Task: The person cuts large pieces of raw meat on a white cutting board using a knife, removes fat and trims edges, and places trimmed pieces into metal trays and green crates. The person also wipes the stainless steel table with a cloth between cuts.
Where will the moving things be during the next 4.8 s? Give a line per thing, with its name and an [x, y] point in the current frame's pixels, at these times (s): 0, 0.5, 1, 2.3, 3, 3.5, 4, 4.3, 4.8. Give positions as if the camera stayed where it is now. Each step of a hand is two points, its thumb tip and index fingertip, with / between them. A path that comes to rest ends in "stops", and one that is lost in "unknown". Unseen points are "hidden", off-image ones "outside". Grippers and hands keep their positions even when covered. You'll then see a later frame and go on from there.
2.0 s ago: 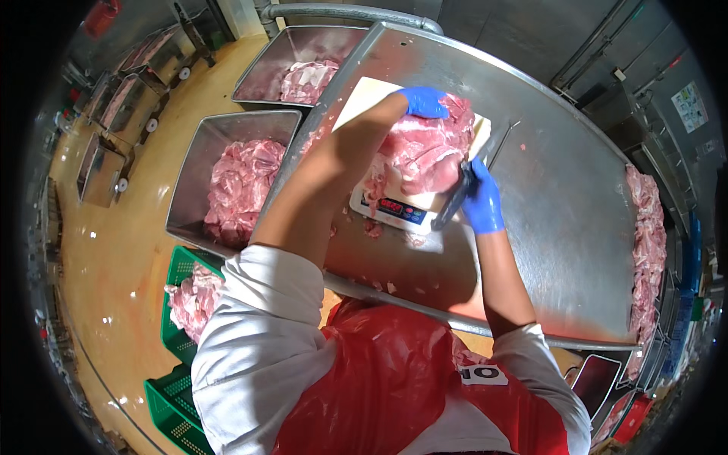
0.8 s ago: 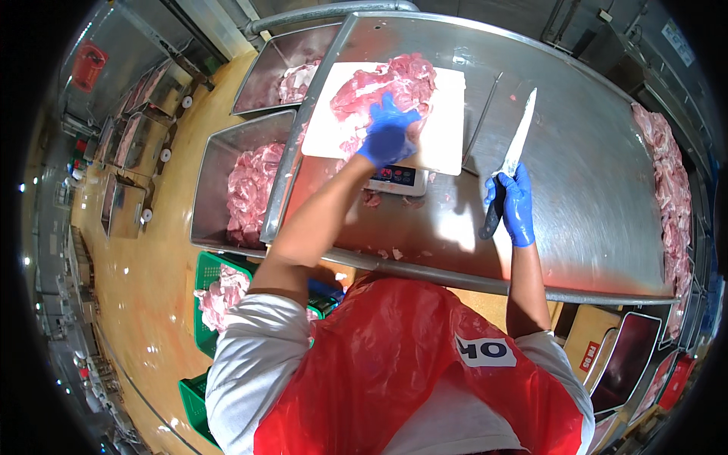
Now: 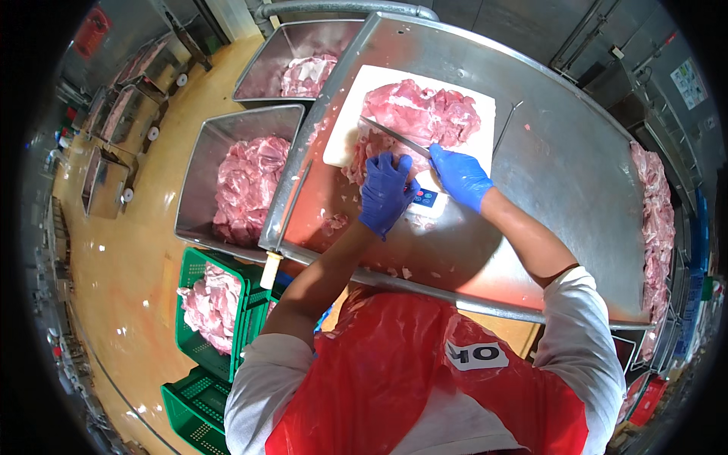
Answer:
long knife with black handle: [419, 149] [424, 156] [493, 214] [412, 142] [393, 117] [416, 176] [430, 216] [497, 227] [493, 213]
broad flap of trimmed meat: [373, 157] [385, 161] [325, 160] hidden hidden hidden hidden hidden hidden
ragged strip of fatty meat: hidden hidden hidden [388, 149] [360, 146] [336, 131] [313, 90] [272, 30] hidden
left hand: [413, 181]/[408, 161] [394, 188]/[383, 178] [308, 158]/[318, 146] [397, 170]/[401, 157] [352, 141]/[352, 141] [319, 124]/[321, 121] [293, 59]/[297, 57] outside [419, 175]/[422, 156]
right hand: [435, 165]/[437, 157] [440, 174]/[443, 168] [502, 235]/[506, 228] [416, 165]/[425, 158] [395, 140]/[404, 139] [419, 199]/[425, 193] [438, 241]/[443, 234] [488, 239]/[491, 242] [483, 226]/[488, 227]

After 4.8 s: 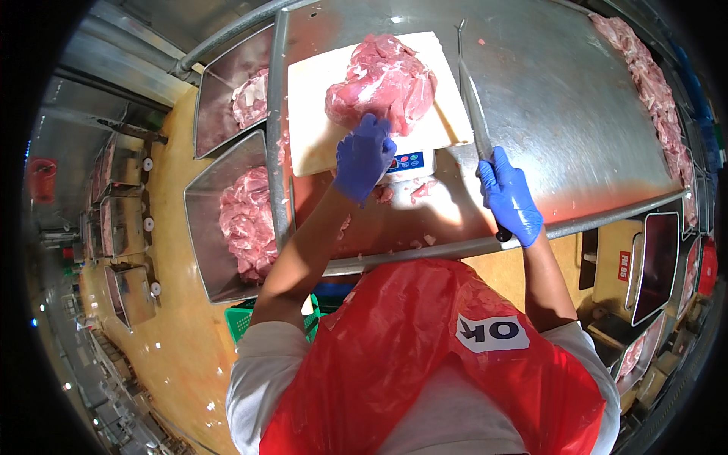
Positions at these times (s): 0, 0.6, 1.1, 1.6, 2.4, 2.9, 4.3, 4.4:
long knife with black handle: [485, 148] [434, 129] [408, 191] [434, 167] [434, 36] [355, 53] [445, 97] [445, 91]
large cut of raw pork: [382, 85] [382, 85] [382, 85] [382, 85] [378, 88] [379, 99] [391, 109] [391, 109]
small meat trimming: hidden [368, 106] [359, 114] [81, 126] hidden hidden hidden hidden
left hand: [394, 144]/[386, 124] [377, 110]/[372, 108] [366, 114]/[361, 117] [76, 107]/[86, 104] [367, 136]/[337, 96] [379, 132]/[323, 96] [358, 84]/[361, 72] [353, 93]/[353, 79]
right hand: [481, 165]/[487, 164] [439, 146]/[440, 149] [415, 199]/[418, 192] [444, 185]/[444, 184] [426, 31]/[420, 40] [355, 58]/[364, 68] [446, 91]/[438, 102] [443, 80]/[436, 93]

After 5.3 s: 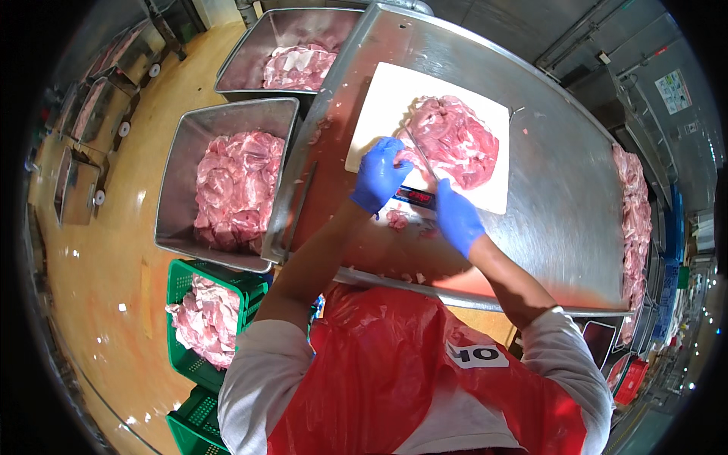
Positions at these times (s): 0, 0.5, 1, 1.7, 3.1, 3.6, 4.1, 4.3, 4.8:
long knife with black handle: [433, 175] [445, 195] [478, 183] [462, 183] [530, 229] [505, 216] [461, 147] [421, 173] [396, 236]
pink meat trimming with fat: [407, 158] [400, 146] [312, 8] hidden hidden hidden hidden hidden hidden
left hand: [408, 161]/[402, 149] [387, 151]/[388, 143] [311, 28]/[314, 24] [427, 116]/[421, 112] [410, 9]/outside [449, 120]/[450, 111] [455, 109]/[448, 103] [452, 110]/[446, 104] outside
right hand: [435, 201]/[441, 183] [453, 219]/[455, 205] [476, 200]/[481, 196] [460, 184]/[455, 186] [527, 221]/[522, 225] [501, 212]/[493, 212] [455, 137]/[445, 143] [418, 158]/[408, 167] [390, 245]/[385, 241]

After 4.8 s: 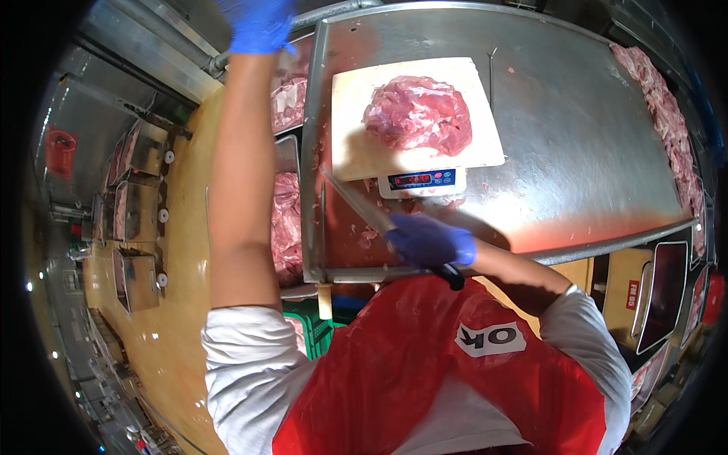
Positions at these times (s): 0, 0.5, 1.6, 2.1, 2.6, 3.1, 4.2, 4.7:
long knife with black handle: [390, 230] [454, 157] [417, 172] [403, 121] [400, 137] [395, 125] [504, 96] [453, 123]
left hand: outside [395, 131]/[400, 118] [323, 86]/[319, 70] [382, 133]/[371, 106] [390, 121]/[383, 118] [434, 108]/[432, 103] [321, 116]/[319, 106] [404, 95]/[398, 80]
right hand: [386, 241]/[384, 238] [448, 162]/[447, 169] [416, 177]/[414, 190] [397, 127]/[401, 133] [393, 139]/[390, 144] [396, 151]/[382, 149] [497, 89]/[488, 93] [447, 120]/[440, 119]

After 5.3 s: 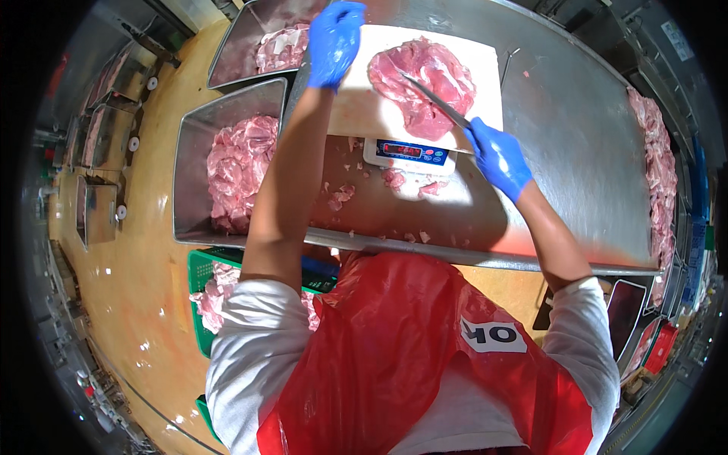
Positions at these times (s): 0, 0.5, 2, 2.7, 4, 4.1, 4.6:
long knife with black handle: [460, 119] [442, 114] [458, 125] [452, 139] [467, 119] [489, 117] [532, 127]
lean slice of meat: [427, 125] [427, 125] [436, 137] [414, 150] hidden hidden hidden
left hand: [358, 17]/[360, 10] [274, 89]/[271, 82] [432, 154]/[426, 141] [407, 170]/[405, 158] outside [386, 2]/outside [457, 158]/[454, 149]
right hand: [466, 134]/[469, 131] [454, 127]/[458, 117] [475, 129]/[469, 123] [454, 146]/[449, 139] [481, 120]/[468, 115] [500, 122]/[488, 118] [543, 135]/[541, 133]

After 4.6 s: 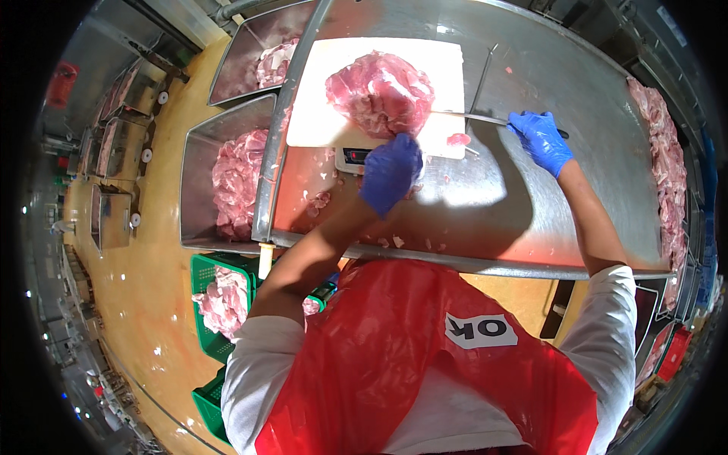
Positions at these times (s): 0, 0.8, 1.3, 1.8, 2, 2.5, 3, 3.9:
long knife with black handle: [504, 123] [516, 110] [556, 178] [431, 234] [458, 229] [424, 125] [446, 120] [294, 170]
large cut of raw pork: [380, 93] [373, 89] [370, 94] [370, 94] [370, 94] [374, 93] [389, 106] [275, 182]
left hand: [417, 161]/[413, 152] [389, 120]/[411, 110] [425, 222]/[432, 210] [383, 210]/[397, 193] [320, 193]/[313, 172] [342, 60]/[356, 52] [351, 86]/[353, 69] [265, 194]/[255, 180]
right hand: [516, 131]/[514, 128] [523, 114]/[518, 112] [550, 186]/[547, 190] [434, 243]/[441, 238] [454, 230]/[461, 230] [423, 118]/[416, 119] [446, 116]/[437, 118] [300, 186]/[297, 184]

